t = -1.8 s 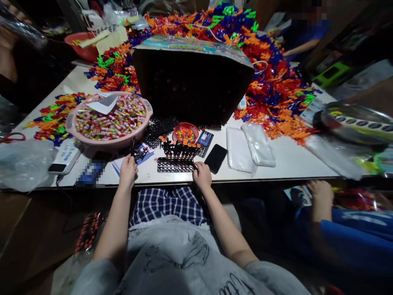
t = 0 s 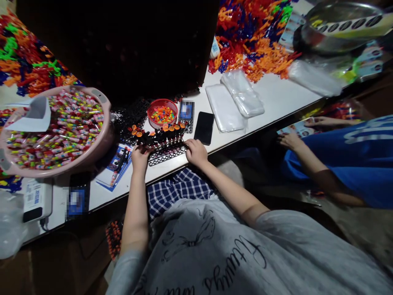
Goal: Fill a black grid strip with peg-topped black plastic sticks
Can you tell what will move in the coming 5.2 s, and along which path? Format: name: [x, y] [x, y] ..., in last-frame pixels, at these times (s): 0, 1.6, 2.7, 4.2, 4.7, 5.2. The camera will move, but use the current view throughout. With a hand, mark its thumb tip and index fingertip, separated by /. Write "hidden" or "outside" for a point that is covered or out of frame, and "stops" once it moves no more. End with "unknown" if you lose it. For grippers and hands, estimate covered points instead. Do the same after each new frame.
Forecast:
left hand: [151, 148]/[148, 148] [151, 151]/[148, 149] [116, 181]/[113, 175] [150, 162]/[149, 161] stops
right hand: [188, 150]/[183, 143] [189, 151]/[183, 144] [178, 172]/[170, 164] [177, 162]/[171, 156] stops

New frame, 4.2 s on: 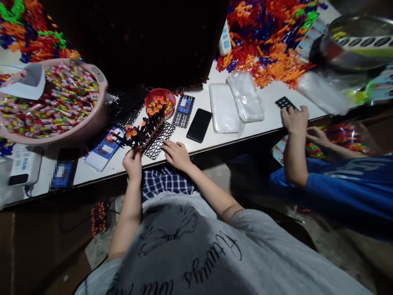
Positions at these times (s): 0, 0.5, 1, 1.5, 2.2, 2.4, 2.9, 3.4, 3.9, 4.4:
black grid strip with rows of peg-topped sticks: [156, 138] [157, 137] [156, 138] [157, 138] [153, 141] [154, 141] [153, 145] [156, 144] [166, 134] [164, 129]
left hand: [139, 149]/[139, 148] [139, 150]/[139, 148] [140, 150]/[140, 149] [141, 151]/[141, 149] [143, 156]/[143, 155] [148, 161]/[149, 164] [148, 169]/[152, 167] [163, 168]/[165, 162] [170, 160]/[172, 151] [155, 146]/[155, 136]
right hand: [166, 154]/[161, 147] [166, 153]/[161, 147] [166, 154]/[161, 147] [166, 154]/[161, 147] [165, 154]/[160, 149] [165, 149]/[159, 146] [167, 146]/[157, 144] [167, 160]/[166, 153] [178, 144]/[178, 147] [180, 139]/[180, 145]

